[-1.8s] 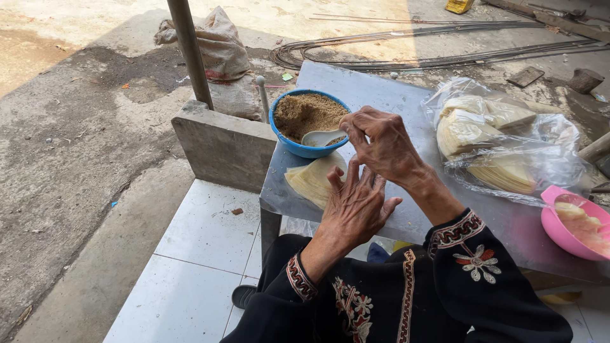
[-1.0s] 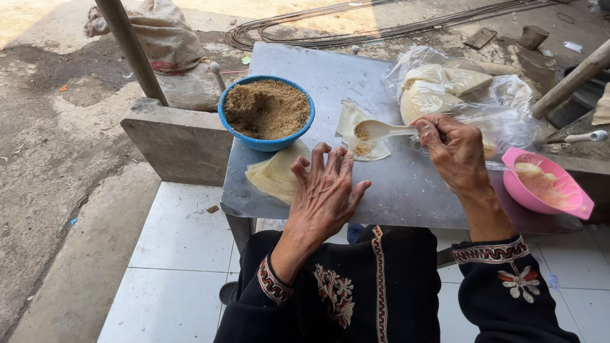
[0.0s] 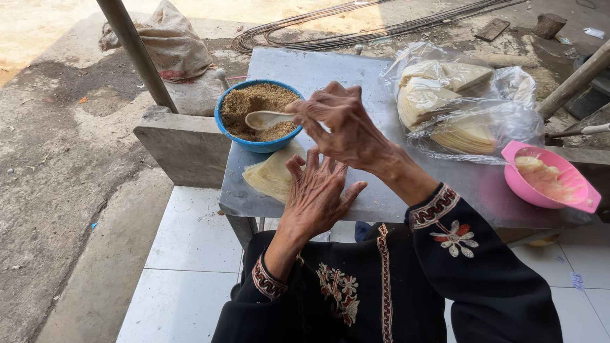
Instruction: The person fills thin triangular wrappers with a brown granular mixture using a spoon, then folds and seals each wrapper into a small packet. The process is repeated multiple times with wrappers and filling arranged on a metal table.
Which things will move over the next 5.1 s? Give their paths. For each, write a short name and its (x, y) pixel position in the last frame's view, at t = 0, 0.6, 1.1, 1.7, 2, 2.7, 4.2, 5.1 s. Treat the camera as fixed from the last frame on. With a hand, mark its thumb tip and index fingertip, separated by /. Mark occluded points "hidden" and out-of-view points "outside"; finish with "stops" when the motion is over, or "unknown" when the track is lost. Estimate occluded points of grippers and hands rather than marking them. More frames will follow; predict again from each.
left hand: (364, 186)/(344, 160) (367, 185)/(347, 150) (367, 181)/(350, 154) (354, 167)/(345, 145) (355, 171)/(347, 151) (357, 170)/(359, 150) (353, 161)/(354, 154) (355, 148)/(351, 141)
right hand: (300, 123)/(292, 108) (384, 152)/(390, 145) (384, 150)/(387, 147) (384, 142)/(381, 140) (384, 147)/(380, 143) (374, 164)/(365, 150) (367, 162)/(366, 154) (361, 151)/(359, 142)

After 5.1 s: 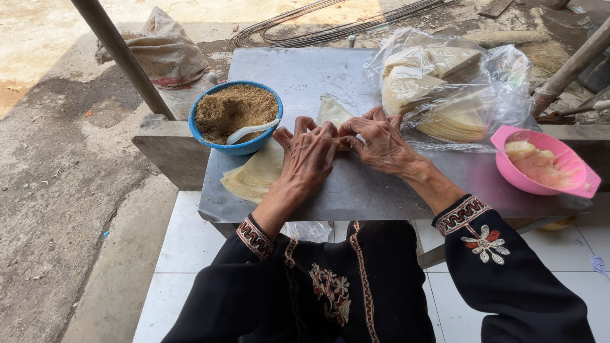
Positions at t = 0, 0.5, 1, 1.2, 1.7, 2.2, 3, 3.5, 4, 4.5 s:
left hand: (335, 143)/(331, 137) (331, 144)/(332, 142) (333, 147)/(334, 141) (328, 145)/(333, 142) (332, 144)/(332, 138) (327, 140)/(332, 135) (326, 146)/(330, 134) (323, 145)/(330, 133) (321, 145)/(332, 123) (320, 148)/(330, 123)
right hand: (343, 145)/(341, 136) (345, 145)/(341, 139) (346, 147)/(342, 142) (346, 144)/(343, 135) (346, 140)/(343, 134) (345, 135)/(343, 132) (346, 135)/(343, 128) (353, 134)/(341, 124) (352, 137)/(341, 121) (353, 142)/(337, 117)

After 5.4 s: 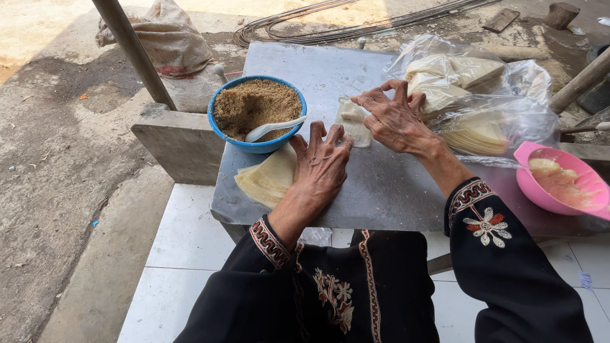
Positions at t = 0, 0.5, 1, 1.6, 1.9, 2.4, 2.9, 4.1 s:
thin triangular wrapper: (358, 105) (357, 107) (373, 92) (365, 131) (359, 166) (351, 292) hidden hidden
left hand: (336, 164)/(347, 141) (337, 164)/(347, 138) (346, 154)/(349, 112) (358, 136)/(356, 122) (349, 177)/(345, 163) (346, 295)/(340, 281) (311, 299)/(299, 279) (333, 242)/(324, 217)
right hand: (369, 125)/(355, 103) (360, 123)/(353, 111) (376, 101)/(376, 91) (369, 143)/(374, 129) (369, 180)/(383, 162) (350, 299)/(355, 285) (321, 224)/(322, 220) (361, 152)/(362, 144)

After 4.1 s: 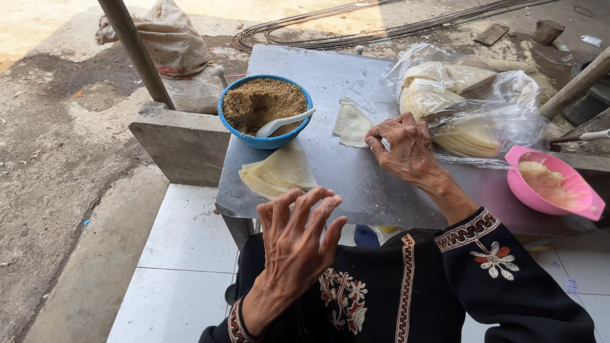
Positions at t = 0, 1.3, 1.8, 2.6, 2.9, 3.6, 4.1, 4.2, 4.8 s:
thin triangular wrapper: (354, 125) (362, 127) (376, 165) (376, 163) (377, 165) (372, 175) (370, 172) (370, 174) (370, 179)
small thin wrapper piece: hidden hidden hidden (424, 166) (438, 120) (376, 192) (379, 195) stops
left hand: (341, 223)/(336, 198) (337, 134)/(341, 123) (345, 184)/(351, 164) (361, 177)/(370, 169) (368, 173)/(370, 169) (349, 213)/(361, 198) (355, 210)/(356, 196) (354, 210)/(355, 195) (356, 217)/(361, 201)
right hand: (365, 145)/(366, 138) (378, 132)/(378, 124) (401, 201)/(402, 183) (453, 154)/(444, 151) (452, 115)/(444, 111) (396, 218)/(390, 202) (405, 202)/(406, 191) (409, 202)/(412, 191) (385, 170)/(384, 160)

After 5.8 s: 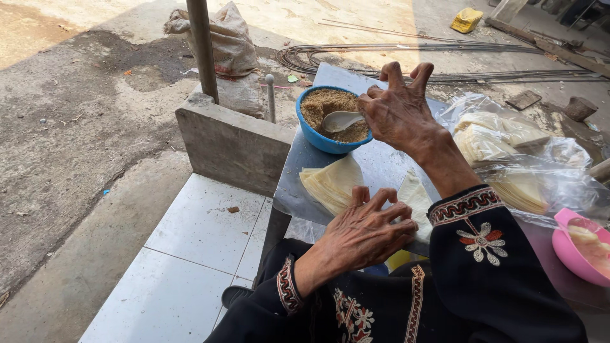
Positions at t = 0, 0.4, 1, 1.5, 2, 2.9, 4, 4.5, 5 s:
white plastic spoon: (343, 120) (347, 125) (430, 162) (447, 222) (451, 224) (461, 211) (342, 155) stops
thin triangular wrapper: (416, 200) (416, 201) (429, 211) (432, 212) (431, 211) (428, 210) (426, 211) (428, 207) (425, 206)
left hand: (407, 243)/(408, 230) (408, 241)/(406, 230) (409, 243)/(413, 223) (411, 245)/(414, 213) (407, 235)/(402, 213) (403, 230)/(401, 218) (402, 223)/(405, 216) (412, 229)/(421, 220) (407, 237)/(424, 226)
right hand: (363, 115)/(363, 113) (368, 121)/(366, 123) (458, 167)/(453, 164) (474, 231)/(475, 222) (484, 244)/(482, 230) (488, 224)/(485, 216) (455, 249)/(453, 235) (436, 233)/(435, 219) (429, 236)/(432, 224)

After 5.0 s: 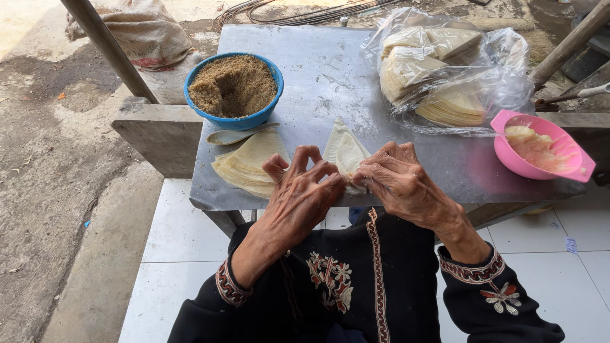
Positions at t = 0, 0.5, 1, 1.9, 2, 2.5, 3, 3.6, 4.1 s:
thin triangular wrapper: (346, 158) (347, 151) (345, 147) (345, 146) (344, 145) (347, 144) stops
left hand: (336, 195)/(347, 180) (339, 180)/(348, 169) (342, 172)/(347, 163) (340, 170)/(347, 161) (340, 171)/(348, 164) (341, 171)/(346, 160) (339, 167)/(345, 157) (336, 168)/(343, 157) (338, 162)/(346, 153)
right hand: (360, 186)/(357, 175) (357, 184)/(355, 173) (356, 174)/(352, 161) (356, 173)/(351, 164) (357, 171)/(352, 162) (356, 171)/(356, 161) (360, 164)/(355, 153) (360, 163)/(355, 150) (359, 157)/(356, 148)

